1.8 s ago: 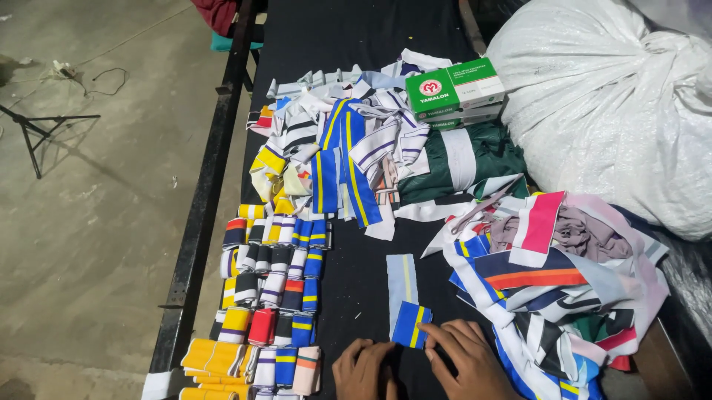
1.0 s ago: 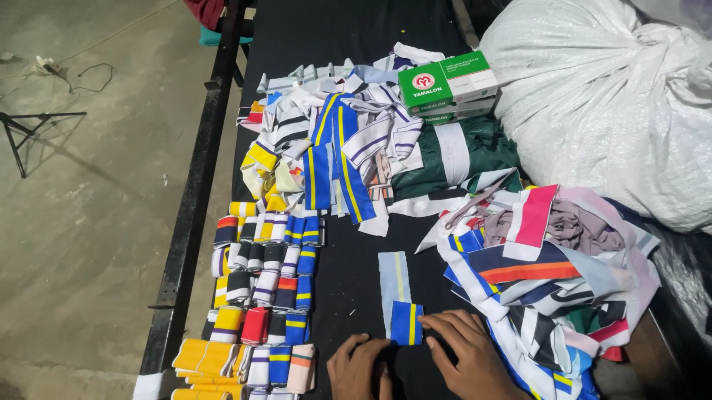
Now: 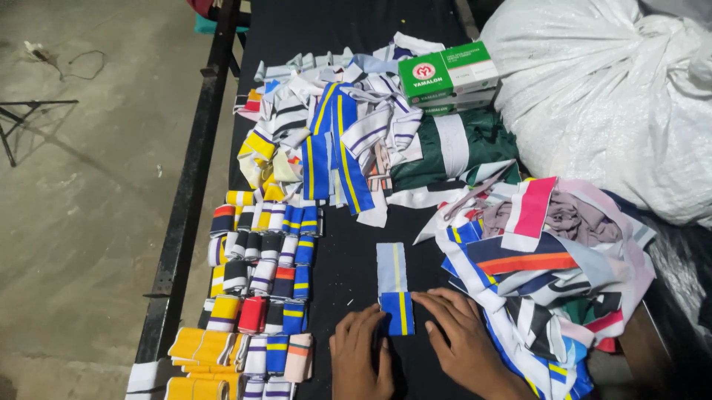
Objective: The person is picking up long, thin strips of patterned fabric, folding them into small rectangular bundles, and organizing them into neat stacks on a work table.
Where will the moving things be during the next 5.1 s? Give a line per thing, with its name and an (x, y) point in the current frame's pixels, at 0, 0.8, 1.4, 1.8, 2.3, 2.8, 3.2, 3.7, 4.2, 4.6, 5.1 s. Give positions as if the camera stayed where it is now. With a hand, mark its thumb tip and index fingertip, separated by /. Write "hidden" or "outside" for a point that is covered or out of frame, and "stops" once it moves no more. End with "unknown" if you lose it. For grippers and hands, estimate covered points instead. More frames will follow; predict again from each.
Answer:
blue fabric strip with yellow stripe: (395, 300) (395, 300) (394, 300) (394, 308) (396, 300) (395, 308) (396, 309) (401, 312) (402, 313) (400, 309) (408, 352)
left hand: (382, 341)/(385, 313) (377, 347)/(386, 326) (378, 350)/(386, 325) (389, 357)/(386, 310) (379, 341)/(371, 309) (377, 350)/(380, 324) (387, 343)/(382, 315) (380, 341)/(379, 314) (380, 348)/(387, 319) (375, 342)/(387, 321) (411, 357)/(414, 348)
right hand: (430, 323)/(413, 295) (410, 340)/(406, 313) (410, 327)/(404, 320) (412, 333)/(406, 327) (416, 314)/(418, 277) (416, 337)/(404, 314) (415, 330)/(409, 324) (416, 316)/(414, 288) (419, 337)/(408, 316) (413, 328)/(407, 319) (423, 342)/(416, 334)

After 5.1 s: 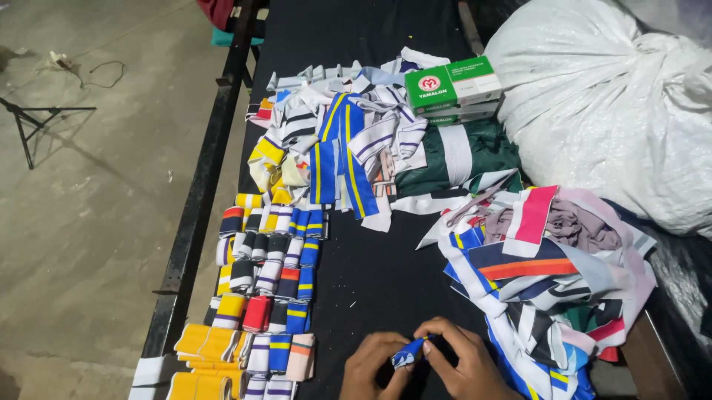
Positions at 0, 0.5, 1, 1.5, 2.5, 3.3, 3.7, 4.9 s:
blue fabric strip with yellow stripe: (408, 353) (420, 341) (424, 338) (422, 346) (385, 291) (269, 313) (269, 319) (272, 313)
blue fabric strip with yellow stripe: (352, 164) (352, 164) (352, 164) (352, 164) (352, 164) (352, 164) (352, 164) (368, 272)
left hand: (411, 358)/(414, 349) (428, 354)/(424, 326) (419, 342)/(413, 335) (393, 329)/(409, 319) (407, 336)/(405, 317) (418, 353)/(419, 345) (426, 363)/(426, 329) (395, 345)/(394, 308)
right hand: (424, 344)/(417, 337) (426, 340)/(417, 345) (428, 342)/(425, 342) (434, 349)/(421, 341) (395, 288)/(392, 279) (274, 298)/(275, 296) (276, 305)/(275, 299) (401, 350)/(435, 372)

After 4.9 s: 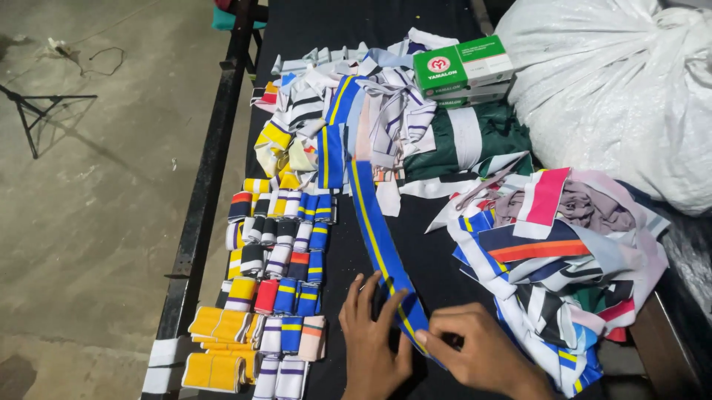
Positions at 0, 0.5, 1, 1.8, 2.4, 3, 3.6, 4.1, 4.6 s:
blue fabric strip with yellow stripe: (382, 256) (449, 306) (463, 279) (394, 253) (394, 259) (396, 258) (398, 259) (400, 256) (406, 259)
left hand: (408, 327)/(406, 291) (460, 363)/(460, 366) (438, 393)/(456, 387) (413, 313)/(436, 310) (400, 315)/(434, 317) (411, 347)/(405, 337) (396, 328)/(395, 317) (426, 351)/(417, 320) (413, 346)/(417, 335)
right hand: (415, 331)/(449, 352) (483, 200)/(492, 204) (482, 168)/(481, 166) (441, 354)/(429, 355) (431, 393)/(428, 379) (439, 384)/(433, 377) (431, 339)/(422, 322) (431, 345)/(428, 339) (435, 345)/(427, 338)

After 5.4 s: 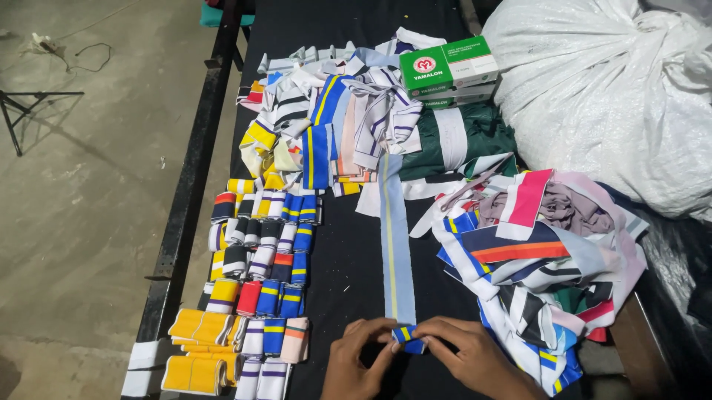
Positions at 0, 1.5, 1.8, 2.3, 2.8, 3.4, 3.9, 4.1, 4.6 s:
left hand: (400, 342)/(399, 323) (378, 329)/(389, 317) (393, 340)/(400, 321) (383, 330)/(378, 300) (374, 320)/(376, 304) (387, 336)/(390, 324) (406, 341)/(397, 318) (391, 340)/(391, 327) (392, 332)/(394, 329)
right hand: (424, 342)/(412, 334) (408, 340)/(406, 332) (405, 341)/(403, 342) (414, 311)/(410, 279) (418, 313)/(405, 293) (412, 336)/(400, 315) (414, 331)/(409, 325) (415, 334)/(408, 328) (415, 337)/(407, 330)

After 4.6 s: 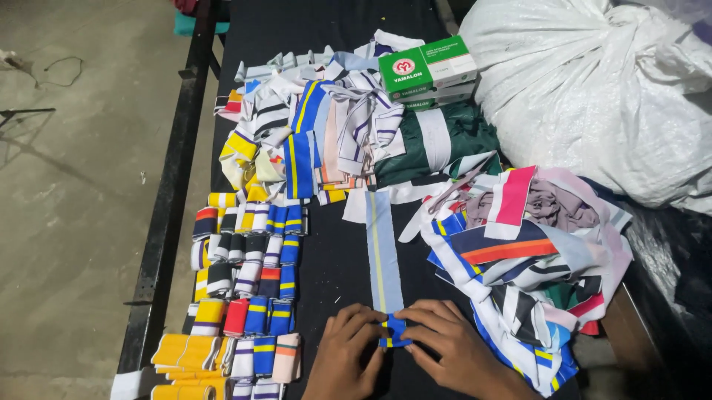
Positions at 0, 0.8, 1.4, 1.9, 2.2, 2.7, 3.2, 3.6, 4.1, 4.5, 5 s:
blue fabric strip with yellow stripe: (385, 280) (386, 284) (386, 285) (388, 285) (391, 295) (390, 287) (390, 287) (391, 286) (390, 287) (389, 282) (392, 300)
left hand: (385, 341)/(387, 337) (365, 321)/(366, 301) (367, 319)/(374, 307) (369, 357)/(385, 318) (386, 341)/(385, 335) (375, 328)/(374, 314) (376, 329)/(377, 300) (378, 330)/(377, 319) (377, 325)/(378, 321) (380, 333)/(385, 312) (393, 336)/(395, 328)
right hand: (409, 344)/(400, 337) (413, 328)/(404, 306) (399, 342)/(396, 324) (408, 339)/(402, 331) (408, 340)/(403, 332) (422, 308)/(418, 276) (419, 322)/(411, 306) (420, 322)/(408, 302) (412, 331)/(405, 316) (410, 320)/(405, 312) (410, 328)/(405, 328)

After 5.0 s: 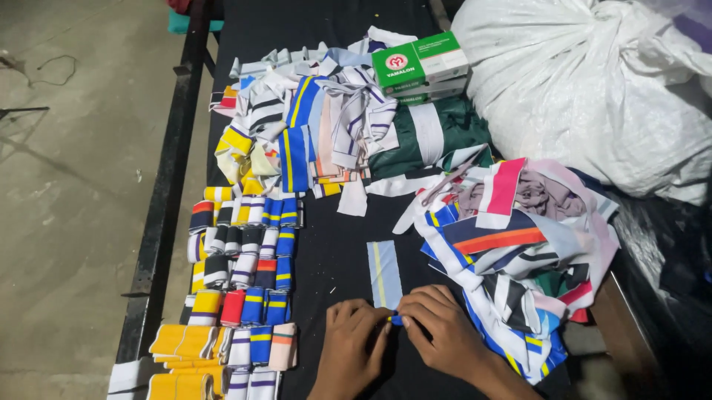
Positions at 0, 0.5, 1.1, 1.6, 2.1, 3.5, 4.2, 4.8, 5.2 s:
blue fabric strip with yellow stripe: (386, 289) (386, 287) (384, 283) (385, 282) (390, 299) (391, 279) (389, 277) (394, 328) (394, 318)
left hand: (387, 324)/(389, 316) (360, 309)/(360, 286) (363, 311)/(369, 284) (366, 314)/(371, 302) (382, 323)/(382, 308) (374, 310)/(373, 287) (373, 310)/(372, 287) (388, 321)/(388, 313) (389, 315)/(388, 313)
right hand: (404, 316)/(399, 316) (412, 300)/(404, 281) (412, 302)/(399, 287) (401, 312)/(398, 299) (406, 316)/(402, 309) (397, 269)/(393, 252) (402, 296)/(396, 279) (398, 320)/(400, 318) (400, 314)/(398, 314)

